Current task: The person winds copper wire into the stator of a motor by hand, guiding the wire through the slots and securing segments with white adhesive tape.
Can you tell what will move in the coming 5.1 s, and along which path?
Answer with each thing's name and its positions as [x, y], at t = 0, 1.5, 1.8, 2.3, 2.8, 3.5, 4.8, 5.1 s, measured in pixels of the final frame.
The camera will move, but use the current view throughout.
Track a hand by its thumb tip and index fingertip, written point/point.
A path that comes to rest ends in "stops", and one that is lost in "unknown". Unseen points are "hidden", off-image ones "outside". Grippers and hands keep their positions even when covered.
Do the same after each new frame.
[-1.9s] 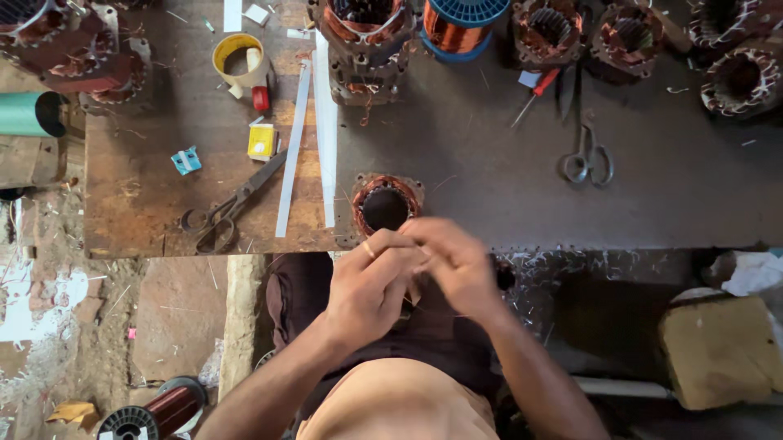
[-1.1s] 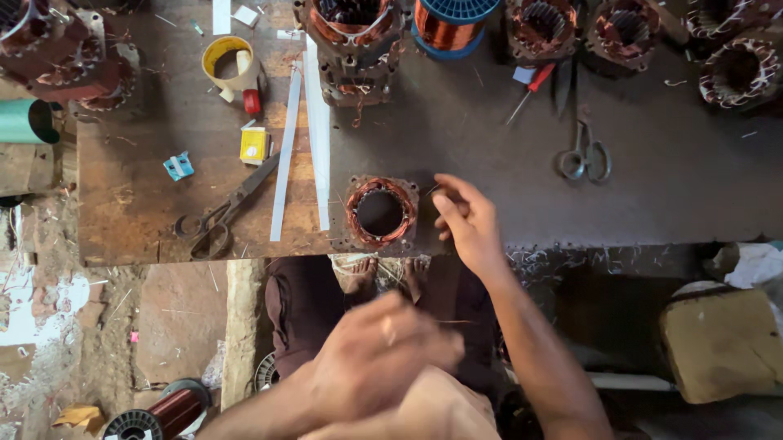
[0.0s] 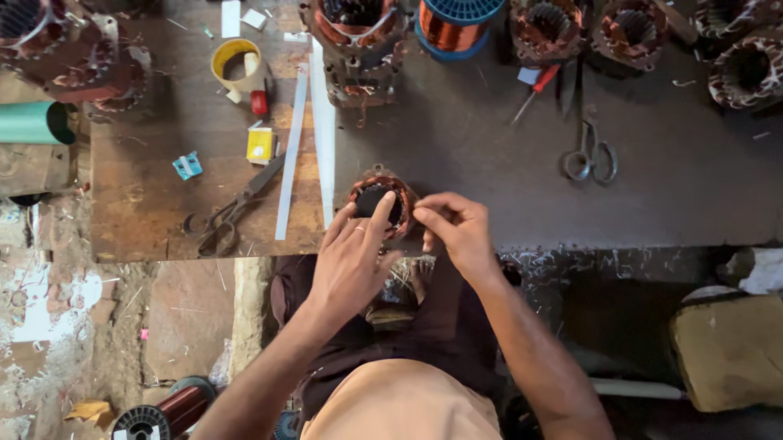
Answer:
thin copper wire strand: hidden [409, 235] [433, 227] [441, 263] [428, 273] [450, 293] hidden [423, 224]
left hand: [398, 252]/[389, 193] [386, 243]/[402, 210] [378, 242]/[398, 213] [393, 245]/[408, 213] [464, 418]/[479, 398] [407, 206]/[423, 183] [414, 229]/[400, 219] [397, 241]/[393, 227]
right hand: [420, 212]/[417, 202] [426, 230]/[415, 230] [473, 212]/[466, 215] [469, 289]/[461, 287] [431, 212]/[433, 183] [432, 214]/[432, 194] [445, 192]/[441, 196] [446, 201]/[443, 204]

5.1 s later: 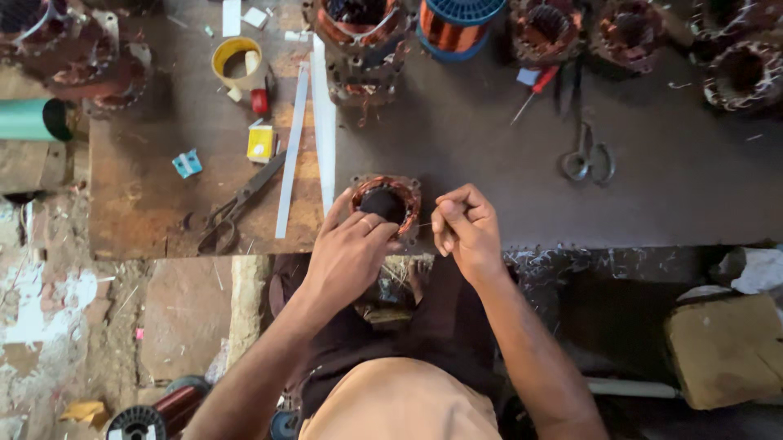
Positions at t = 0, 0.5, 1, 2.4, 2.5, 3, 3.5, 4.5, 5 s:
thin copper wire strand: [423, 225] [431, 232] [430, 227] hidden hidden [393, 268] hidden hidden hidden
left hand: [398, 241]/[394, 227] [406, 232]/[402, 218] [404, 235]/[408, 207] [408, 246]/[405, 231] [410, 245]/[403, 224] [399, 245]/[396, 236] [418, 265]/[429, 246] [399, 219]/[404, 193] [426, 243]/[423, 173]
right hand: [447, 202]/[443, 204] [465, 225]/[460, 226] [465, 213]/[461, 218] [418, 239]/[409, 233] [426, 226]/[415, 226] [429, 270]/[420, 271] [477, 278]/[465, 277] [434, 215]/[432, 192] [487, 215]/[487, 195]

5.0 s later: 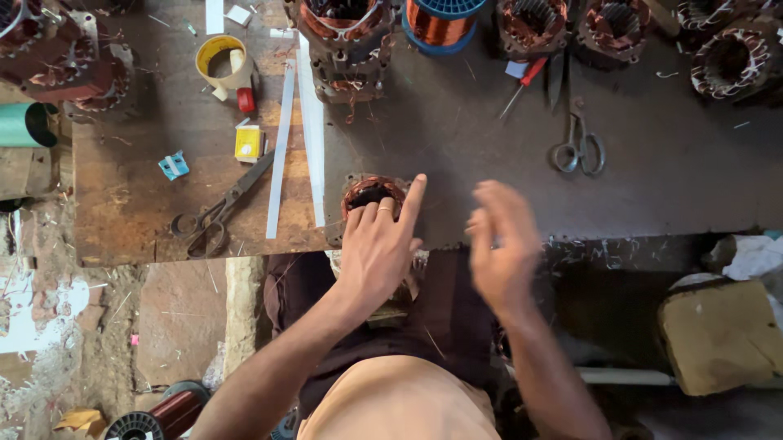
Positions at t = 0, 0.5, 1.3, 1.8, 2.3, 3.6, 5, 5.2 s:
thin copper wire strand: hidden [434, 249] [405, 289] [420, 267] [434, 248] [399, 224] [395, 214] [393, 216]
left hand: [418, 242]/[414, 172] [377, 246]/[403, 196] [391, 266]/[407, 236] [427, 357]/[436, 349] [392, 226]/[391, 227] [385, 242]/[384, 220] [383, 234]/[384, 211] [384, 231]/[384, 207]
right hand: [479, 213]/[479, 193] [461, 226]/[450, 231] [430, 323]/[426, 324] [414, 230]/[417, 212] [440, 205]/[439, 206] [422, 214]/[416, 216] [413, 206]/[404, 208] [439, 196]/[424, 190]

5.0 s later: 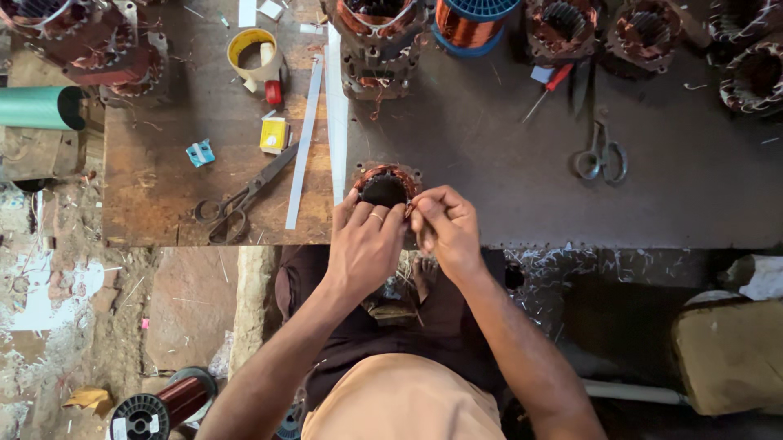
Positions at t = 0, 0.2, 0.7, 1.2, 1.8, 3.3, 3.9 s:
thin copper wire strand: [410, 208] [408, 210] [403, 217] [437, 206] [427, 244] hidden hidden
left hand: [398, 227]/[400, 204] [399, 225]/[401, 200] [397, 230]/[392, 218] [400, 226]/[394, 218] [409, 223]/[415, 213] [404, 233]/[408, 222] [349, 212]/[349, 193]
right hand: [429, 201]/[419, 203] [455, 192]/[440, 186] [415, 221]/[408, 215] [477, 180]/[468, 182] [468, 227]/[462, 221] [457, 199]/[446, 189] [448, 241]/[449, 233]

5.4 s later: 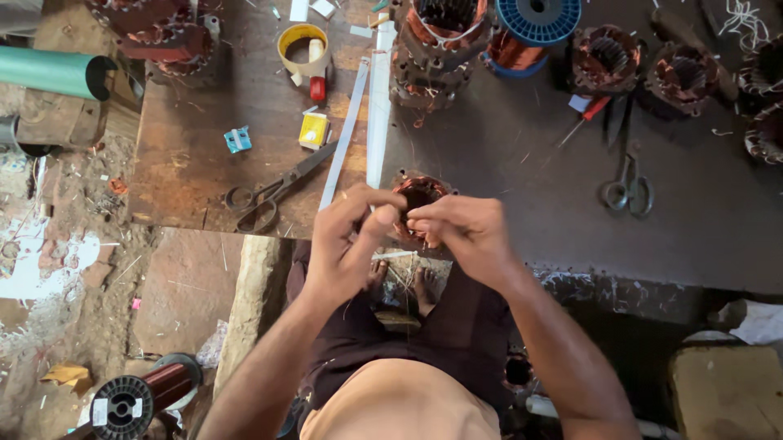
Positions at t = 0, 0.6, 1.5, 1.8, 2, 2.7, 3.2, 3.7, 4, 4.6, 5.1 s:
copper-wound motor stator: [420, 205] [420, 205] [420, 205] [420, 205] [420, 205] [422, 210] [414, 208] [438, 199] stops
long white insulation strip: [377, 130] [377, 130] [377, 130] [377, 130] [377, 130] [377, 130] [377, 130] [377, 130] [377, 130] [368, 211] [464, 272]
left hand: [394, 216]/[403, 204] [429, 234]/[435, 226] [435, 203]/[440, 194] [425, 186]/[431, 179] [442, 187]/[446, 178] [436, 193]/[446, 190] [396, 244]/[365, 201] [430, 249]/[392, 195] [343, 225]/[334, 195] [372, 288]/[372, 283] [458, 282]/[451, 270]
right hand: [424, 221]/[412, 215] [456, 130]/[450, 124] [465, 168]/[454, 171] [478, 194]/[473, 172] [484, 199]/[484, 189] [438, 199]/[448, 186] [445, 250]/[459, 222] [535, 215]/[538, 200] [540, 218]/[567, 192] [566, 229]/[617, 207] [486, 285]/[487, 271]

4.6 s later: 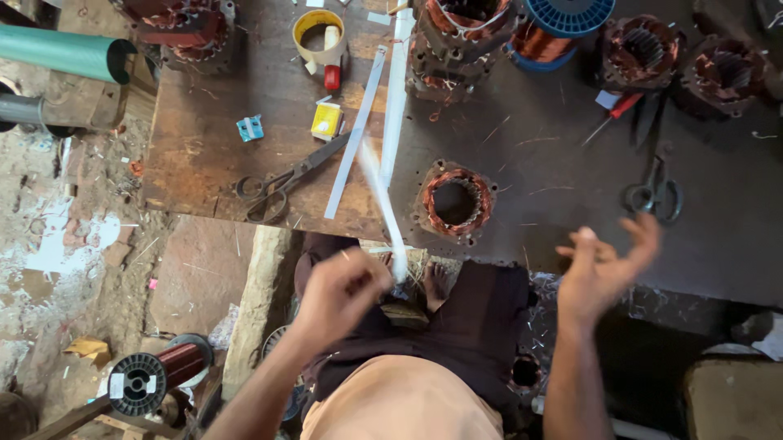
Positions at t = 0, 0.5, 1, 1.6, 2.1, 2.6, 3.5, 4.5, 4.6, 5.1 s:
copper-wound motor stator: [454, 202] [454, 202] [462, 199] [462, 203] [459, 206] [459, 207] [461, 214] [470, 206] stops
long white insulation strip: [384, 208] [482, 274] [495, 170] [484, 180] [479, 183] [538, 237] [513, 256] [526, 225] [525, 226] [542, 237]
left hand: [385, 287]/[385, 281] [473, 287]/[467, 274] [472, 251]/[446, 160] [457, 259]/[467, 173] [456, 260]/[462, 175] [453, 257]/[464, 170] [454, 262]/[468, 178] [451, 255]/[461, 162] [455, 259]/[476, 165] [460, 255]/[481, 175]
right hand: [589, 236]/[646, 216] [502, 291]/[504, 277] [504, 179]/[506, 166] [498, 185]/[493, 170] [489, 189]/[482, 175] [494, 188]/[472, 174] [498, 213]/[494, 199] [507, 202]/[500, 186] [507, 202]/[499, 184] [510, 192]/[496, 182]

